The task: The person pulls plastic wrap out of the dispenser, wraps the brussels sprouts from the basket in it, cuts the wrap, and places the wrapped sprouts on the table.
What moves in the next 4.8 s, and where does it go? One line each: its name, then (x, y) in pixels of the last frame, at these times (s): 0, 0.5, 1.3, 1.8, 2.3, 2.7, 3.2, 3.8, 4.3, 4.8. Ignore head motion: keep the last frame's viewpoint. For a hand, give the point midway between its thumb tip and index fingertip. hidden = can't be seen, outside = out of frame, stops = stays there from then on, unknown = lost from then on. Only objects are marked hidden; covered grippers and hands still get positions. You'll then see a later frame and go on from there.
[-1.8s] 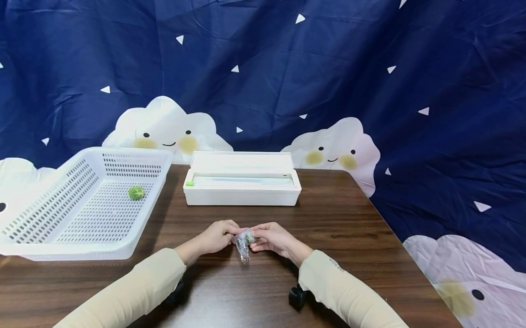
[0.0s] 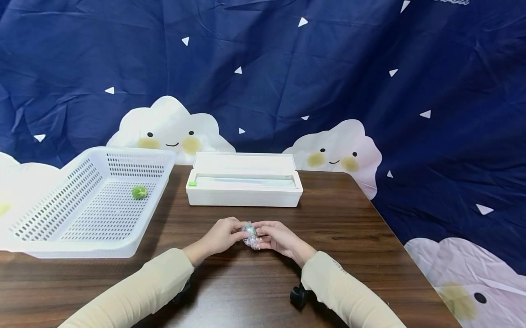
left hand: (256, 230) (254, 224) (258, 227) (253, 225) (252, 219) (250, 216) (252, 228) stops

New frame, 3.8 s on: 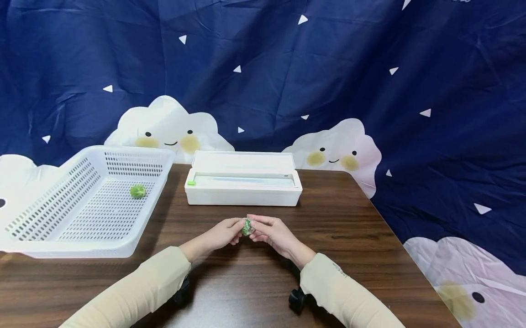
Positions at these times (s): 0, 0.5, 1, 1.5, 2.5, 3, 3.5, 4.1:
plastic-wrapped brussels sprout: (247, 228) (244, 229) (245, 229) (244, 228) (247, 226) (252, 227) stops

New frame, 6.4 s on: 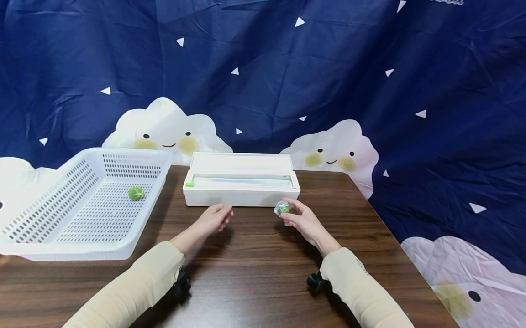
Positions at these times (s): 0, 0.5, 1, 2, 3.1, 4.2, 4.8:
plastic-wrapped brussels sprout: (283, 209) (291, 209) (295, 213) (297, 217) stops
left hand: (238, 211) (230, 205) (225, 203) (217, 199) stops
right hand: (288, 207) (298, 207) (302, 212) (304, 215) (303, 216) (306, 215) (307, 215)

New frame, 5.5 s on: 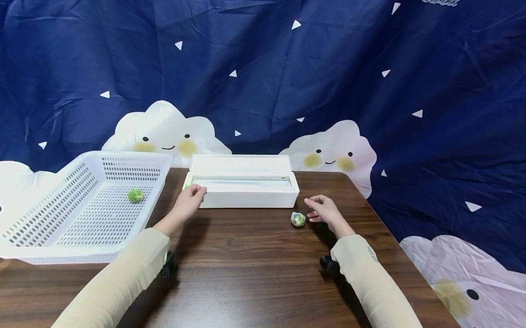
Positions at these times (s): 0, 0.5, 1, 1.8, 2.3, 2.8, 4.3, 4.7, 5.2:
left hand: (211, 191) (203, 181) (200, 182) (203, 186) (202, 180) (202, 176) (193, 161) (189, 158) (186, 157)
right hand: (313, 200) (308, 187) (300, 183) (294, 184) (295, 182) (296, 178) (304, 164) (308, 163) (312, 163)

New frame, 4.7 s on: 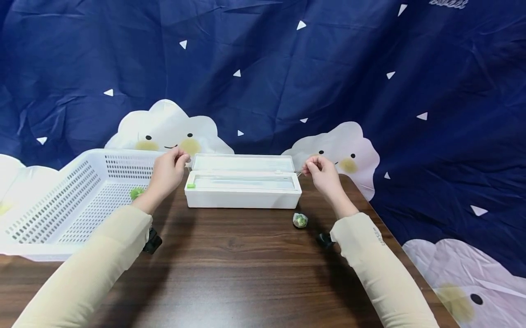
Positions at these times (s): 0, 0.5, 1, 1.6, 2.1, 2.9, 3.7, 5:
sheet of clear plastic wrap: (245, 169) (244, 169) (244, 176) (244, 194) (244, 212) (244, 225) stops
left hand: (193, 157) (190, 156) (187, 164) (185, 189) (188, 223) (194, 254) (196, 261) (201, 257)
right hand: (312, 164) (317, 164) (322, 175) (323, 202) (315, 226) (304, 253) (301, 257) (301, 251)

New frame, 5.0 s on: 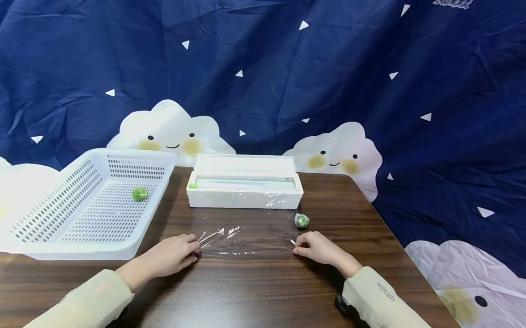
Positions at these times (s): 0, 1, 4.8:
left hand: (202, 257) (191, 188) (148, 198)

